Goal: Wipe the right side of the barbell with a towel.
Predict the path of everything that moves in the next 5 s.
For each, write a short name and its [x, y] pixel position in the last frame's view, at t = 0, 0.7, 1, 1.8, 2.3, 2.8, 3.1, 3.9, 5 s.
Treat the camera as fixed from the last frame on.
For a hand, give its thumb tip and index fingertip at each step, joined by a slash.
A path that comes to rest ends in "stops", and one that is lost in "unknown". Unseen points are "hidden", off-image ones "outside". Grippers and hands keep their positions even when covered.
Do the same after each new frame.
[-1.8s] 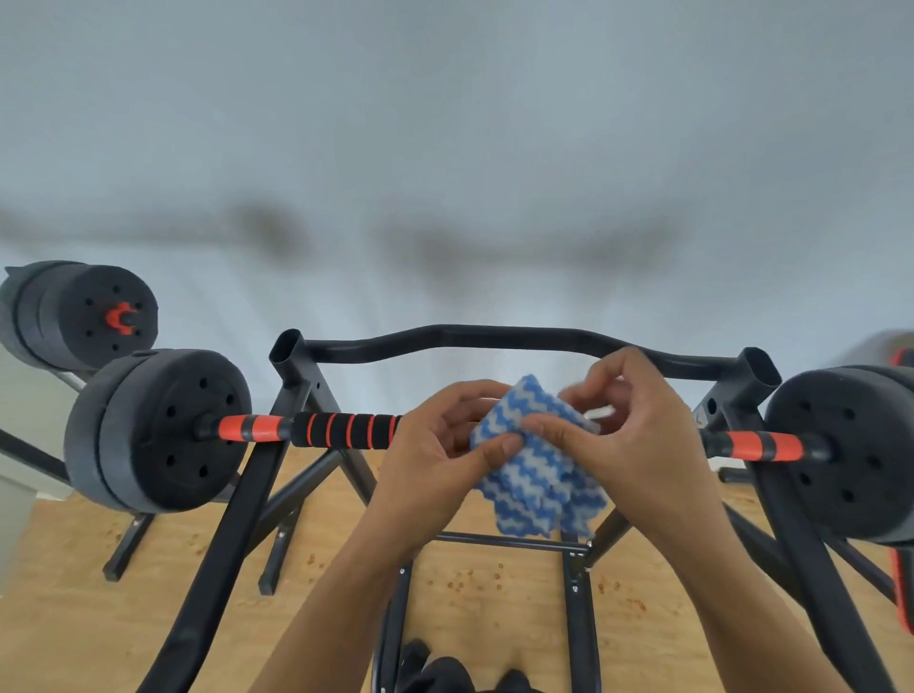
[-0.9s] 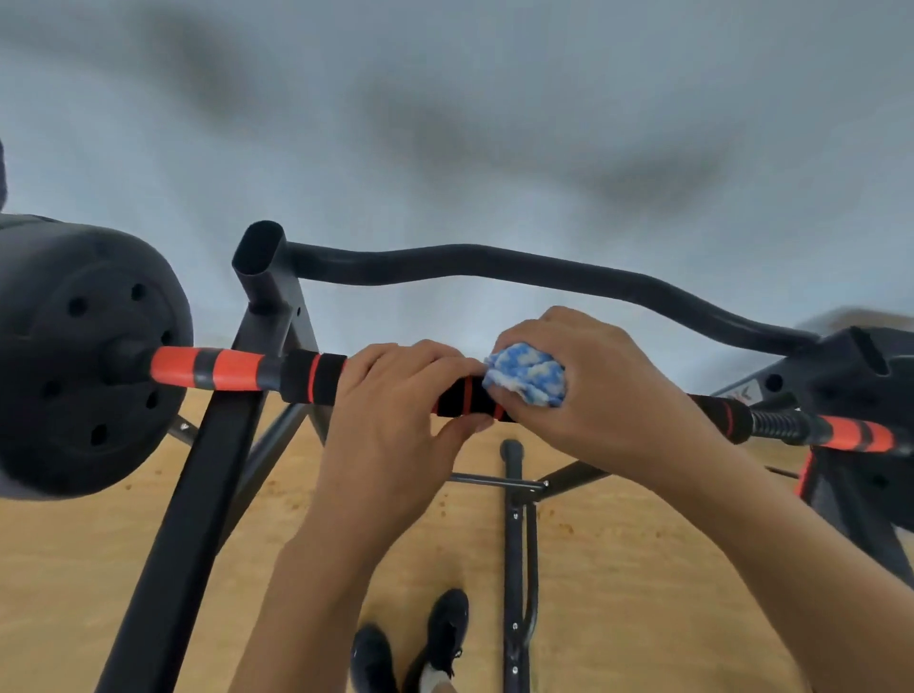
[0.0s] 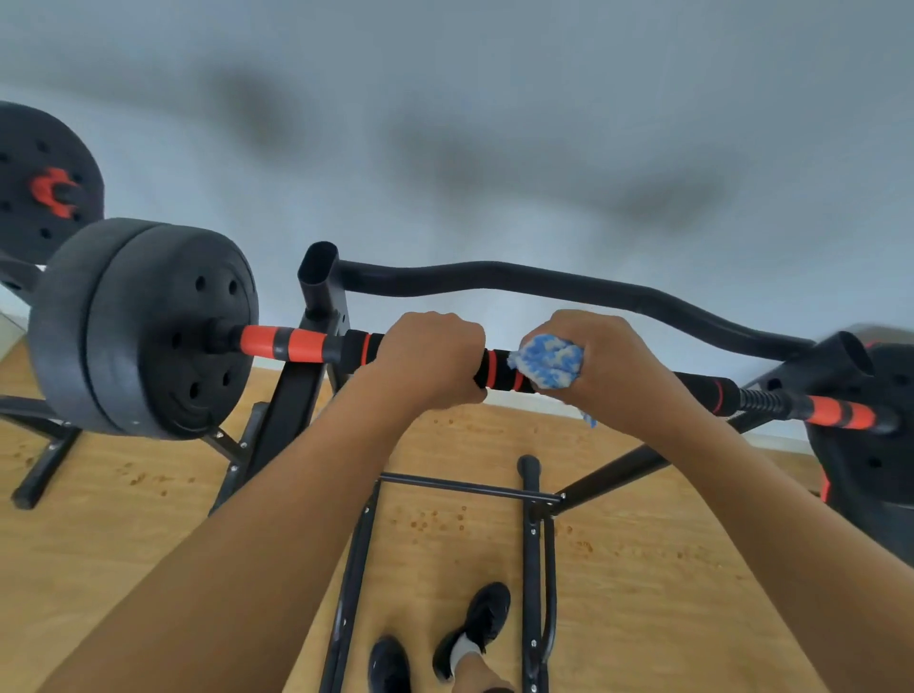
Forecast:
blue and white towel: [550, 363] [558, 343] [550, 350] [541, 363] [534, 358] [532, 356] [529, 380] [524, 391] [554, 376]
black and red barbell: [543, 376] [549, 370] [548, 369] [548, 357] [548, 358] [553, 359] [554, 364] stops
left hand: [480, 379]/[466, 350] [500, 352]/[483, 354] [491, 367]/[488, 336] [485, 355]/[482, 328] [483, 354]/[472, 330] [486, 363]/[475, 332] [491, 309]/[474, 321] [482, 352]/[465, 346] [506, 355]/[495, 346]
right hand: [533, 374]/[532, 358] [538, 347]/[541, 333] [537, 357]/[541, 331] [530, 370]/[529, 348] [524, 361]/[523, 335] [524, 359]/[521, 334] [517, 390]/[519, 360] [516, 396]/[516, 369] [542, 382]/[550, 349]

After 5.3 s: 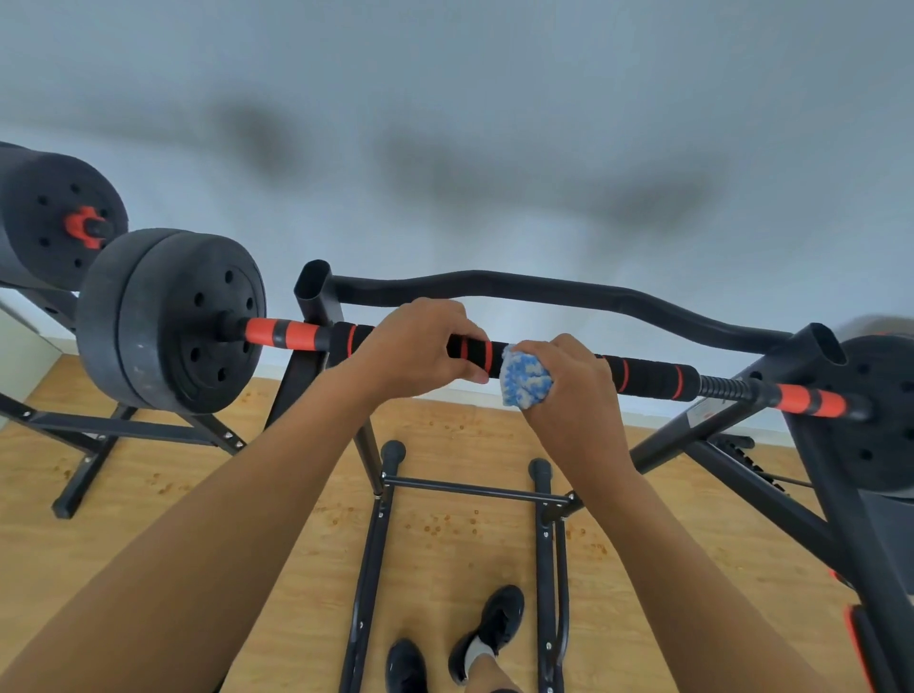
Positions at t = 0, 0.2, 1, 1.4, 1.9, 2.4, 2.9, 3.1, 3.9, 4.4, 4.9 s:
blue and white towel: [524, 380] [514, 414] [514, 366] [505, 344] [527, 326] [522, 345] [512, 375] [525, 341] [512, 350] [546, 355] [539, 347]
black and red barbell: [537, 366] [532, 360] [522, 360] [522, 359] [513, 356] [510, 354] [510, 355] [511, 354] [515, 357] [524, 356] [525, 357]
left hand: [488, 369]/[487, 343] [492, 354]/[484, 350] [475, 361]/[467, 345] [459, 370]/[453, 344] [458, 365]/[453, 322] [463, 345]/[452, 340] [460, 351]/[458, 330] [462, 353]/[459, 334] [461, 361]/[465, 333] [471, 350]/[459, 355] [497, 355]/[480, 346]
right hand: [513, 386]/[520, 347] [509, 409]/[505, 388] [500, 372]/[519, 346] [492, 350]/[509, 329] [495, 328]/[515, 351] [511, 346]/[521, 350] [497, 387]/[507, 359] [515, 342]/[523, 336] [507, 352]/[516, 343] [537, 356]/[543, 356] [542, 354]/[553, 362]

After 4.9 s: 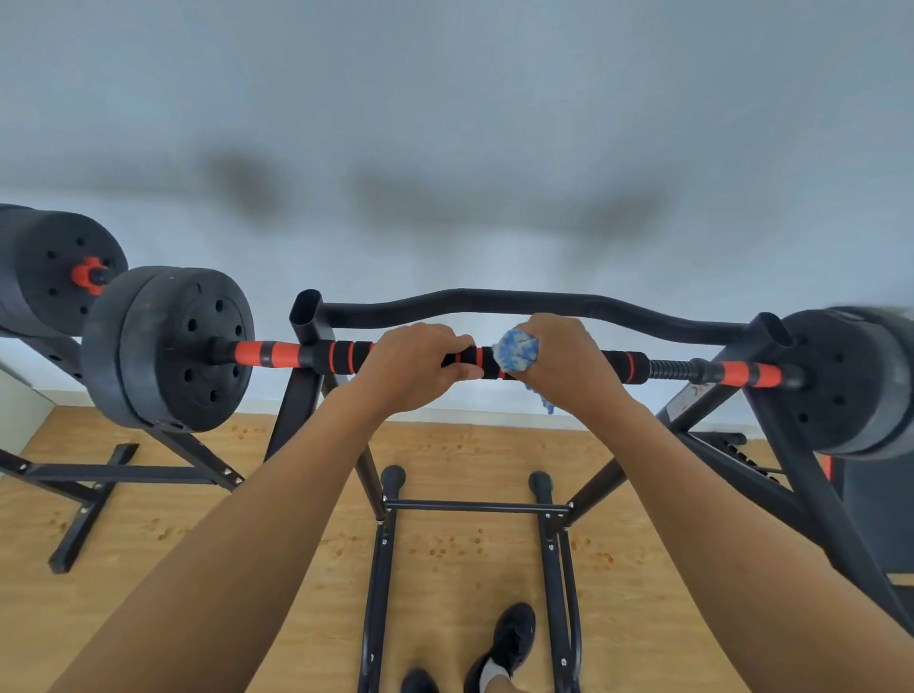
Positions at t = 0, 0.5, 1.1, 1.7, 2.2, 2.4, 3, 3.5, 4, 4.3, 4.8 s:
blue and white towel: [516, 351] [522, 338] [519, 344] [519, 354] [520, 360] [525, 366] [521, 365] [534, 337] [519, 378] [570, 337] [545, 347]
left hand: [478, 362]/[463, 356] [479, 375]/[472, 350] [475, 365]/[471, 357] [478, 362]/[469, 363] [481, 368]/[475, 361] [484, 358]/[470, 370] [485, 373]/[479, 352] [489, 367]/[478, 344] [485, 366]/[469, 358] [494, 378]/[476, 354] [466, 372]/[463, 355]
right hand: [519, 357]/[530, 364] [510, 340]/[521, 347] [515, 354]/[523, 368] [522, 358]/[527, 365] [518, 366]/[520, 362] [520, 365]/[520, 364] [515, 371]/[516, 356] [519, 344]/[518, 336] [515, 381]/[504, 369] [544, 339]/[556, 346] [542, 350]/[550, 353]

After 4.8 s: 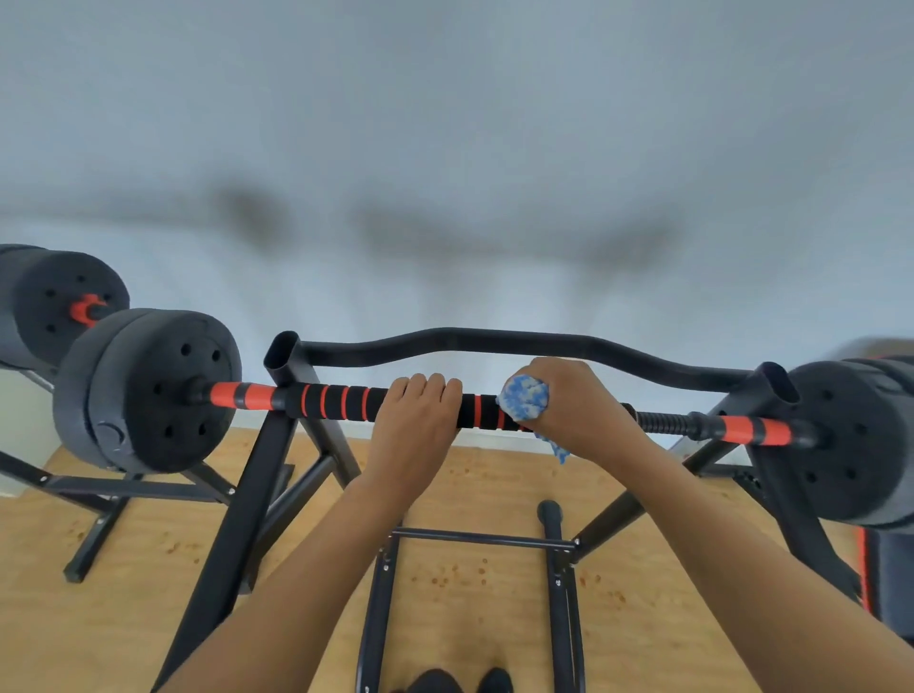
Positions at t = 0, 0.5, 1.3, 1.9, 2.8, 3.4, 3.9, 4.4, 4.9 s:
blue and white towel: [524, 399] [525, 394] [522, 408] [531, 415] [523, 423] [519, 423] [518, 413] [555, 396] [544, 396]
left hand: [447, 417]/[443, 401] [476, 423]/[430, 403] [468, 406]/[439, 395] [468, 417]/[420, 405] [468, 393]/[434, 405] [481, 397]/[436, 406] [436, 412]/[442, 384] [470, 373]/[446, 398] [501, 422]/[483, 395]
right hand: [520, 401]/[529, 405] [522, 395]/[520, 396] [516, 411]/[513, 397] [531, 419]/[528, 419] [519, 430]/[506, 412] [516, 427]/[505, 416] [519, 417]/[508, 401] [538, 398]/[537, 397] [538, 401]/[550, 404]

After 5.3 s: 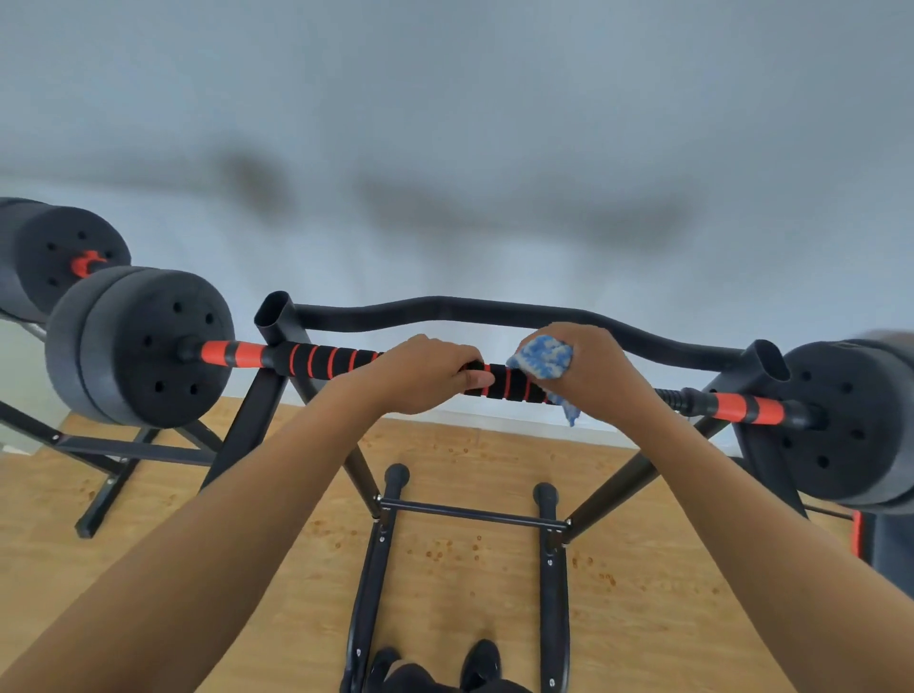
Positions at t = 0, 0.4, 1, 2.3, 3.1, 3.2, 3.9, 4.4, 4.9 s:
blue and white towel: [544, 359] [532, 379] [531, 379] [531, 381] [538, 384] [534, 369] [530, 376] [540, 403] [549, 375]
left hand: [491, 371]/[477, 370] [480, 380]/[463, 365] [482, 363]/[461, 368] [478, 362]/[437, 371] [468, 346]/[438, 366] [445, 355]/[425, 374] [475, 354]/[441, 383] [480, 349]/[453, 388] [472, 386]/[471, 381]
right hand: [528, 368]/[525, 371] [528, 385]/[524, 381] [531, 379]/[525, 377] [521, 378]/[516, 371] [522, 384]/[517, 370] [523, 367]/[518, 363] [523, 377]/[516, 366] [535, 402]/[528, 388] [547, 377]/[549, 381]

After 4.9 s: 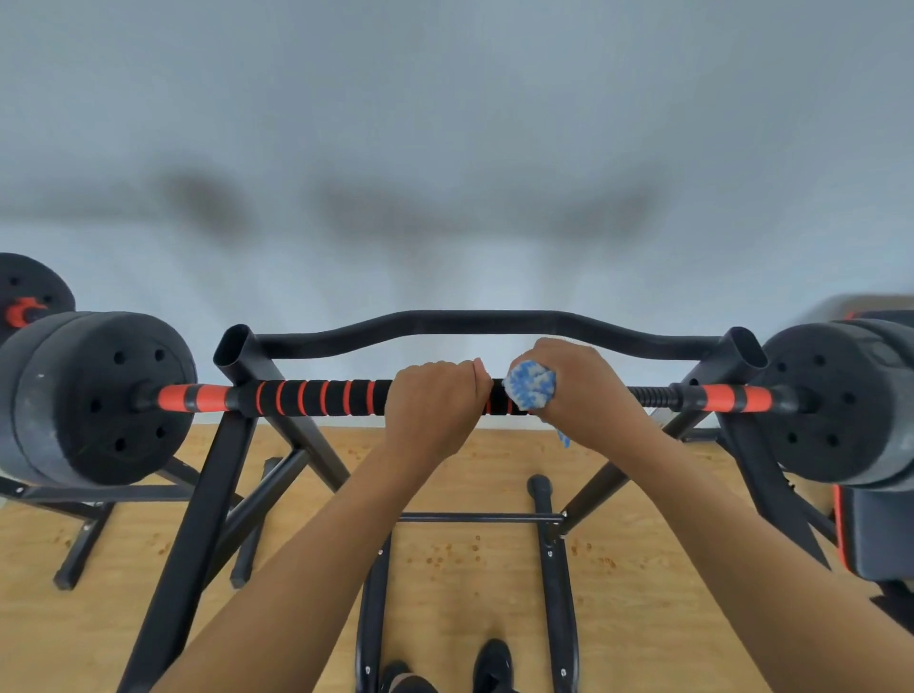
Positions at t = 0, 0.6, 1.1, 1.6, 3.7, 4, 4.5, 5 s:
blue and white towel: [530, 386] [530, 379] [533, 381] [539, 406] [582, 357] [554, 383] [554, 382] [557, 417]
left hand: [453, 403]/[451, 398] [462, 381]/[433, 402] [485, 367]/[429, 402] [459, 355]/[432, 398] [474, 388]/[473, 388] [483, 392]/[473, 395] [464, 391]/[473, 386] [476, 344]/[469, 372]
right hand: [527, 388]/[531, 392] [523, 388]/[516, 368] [524, 384]/[521, 370] [530, 410]/[519, 400] [564, 378]/[560, 359] [548, 385]/[553, 379] [540, 386]/[540, 375] [551, 422]/[534, 403]

